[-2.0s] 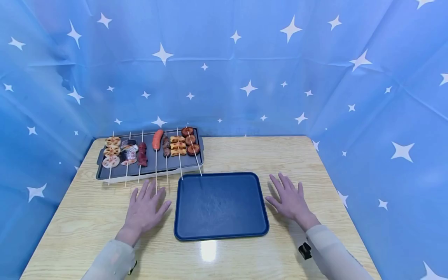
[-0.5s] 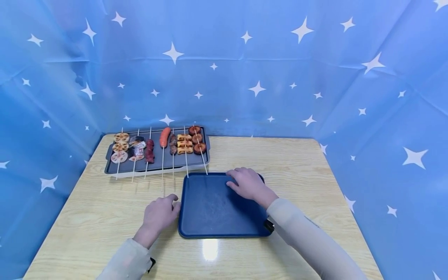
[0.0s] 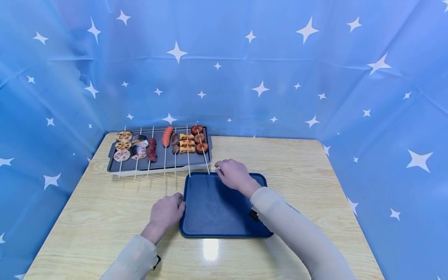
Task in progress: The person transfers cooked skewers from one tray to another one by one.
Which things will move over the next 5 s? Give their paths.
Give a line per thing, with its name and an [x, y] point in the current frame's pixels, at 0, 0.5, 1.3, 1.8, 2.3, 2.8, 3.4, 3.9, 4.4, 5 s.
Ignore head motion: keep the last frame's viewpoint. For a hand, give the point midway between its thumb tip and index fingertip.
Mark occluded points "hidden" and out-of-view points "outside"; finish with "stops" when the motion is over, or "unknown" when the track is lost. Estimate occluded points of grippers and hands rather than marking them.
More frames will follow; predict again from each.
skewer of three round brown mushrooms: [200, 141] [200, 141] [200, 141] [201, 144] [204, 144] [216, 141] [239, 151] [249, 163] [252, 171] [255, 184]
left hand: [189, 201] [189, 194] [191, 191] stops
right hand: [220, 170] [212, 167] [213, 168] [216, 172] [218, 173] [224, 176] [246, 189] [258, 202] [262, 213] [265, 227]

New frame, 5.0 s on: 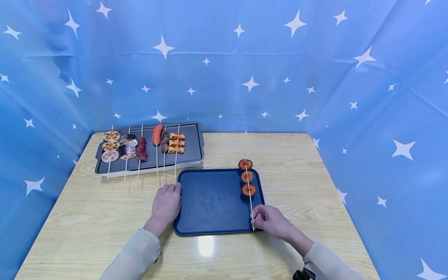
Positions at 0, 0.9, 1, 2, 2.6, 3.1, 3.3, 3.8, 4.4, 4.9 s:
skewer of three round brown mushrooms: [248, 180] [252, 188] stops
right hand: [259, 222] [264, 232] [264, 232] [269, 230] [267, 231] [269, 221] [270, 214] [259, 194] [237, 184] [214, 180]

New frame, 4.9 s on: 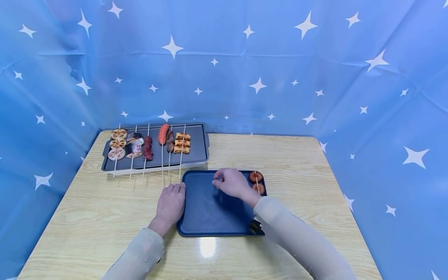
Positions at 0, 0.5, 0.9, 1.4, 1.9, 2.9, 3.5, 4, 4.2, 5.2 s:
skewer of yellow grilled rolls: [183, 145] [183, 145] [183, 145] [183, 145] [183, 145] [182, 141] [186, 141] [197, 142] [200, 142] [223, 148]
right hand: [218, 182] [200, 176] [191, 174] [186, 171] [185, 173] [187, 170] [193, 171] [203, 173] [208, 174] [231, 180]

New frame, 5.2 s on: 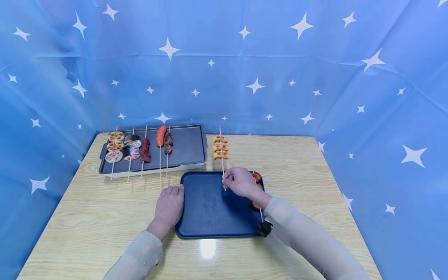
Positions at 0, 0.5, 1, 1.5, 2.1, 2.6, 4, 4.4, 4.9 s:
skewer of yellow grilled rolls: [221, 149] [232, 156] [236, 168] [240, 179] [241, 188] stops
right hand: [229, 181] [240, 188] [246, 201] [249, 213] [250, 223] stops

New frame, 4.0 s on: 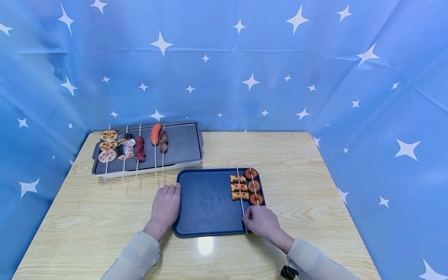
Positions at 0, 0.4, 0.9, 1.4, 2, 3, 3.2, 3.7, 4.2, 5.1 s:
right hand: [252, 222] [251, 222] [251, 222] [252, 214] [241, 196] [187, 178] [180, 176] [174, 172] stops

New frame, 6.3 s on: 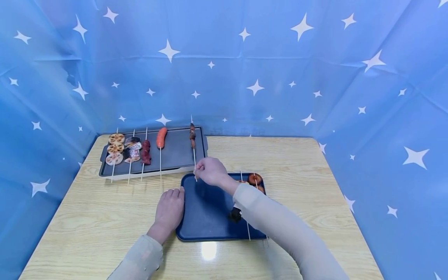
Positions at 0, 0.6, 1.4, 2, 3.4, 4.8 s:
skewer of dark brown meat: [193, 138] [212, 141] [228, 152] [225, 174] [230, 190] [231, 191]
right hand: [200, 174] [219, 179] [235, 189] [234, 212] [240, 228] [240, 230]

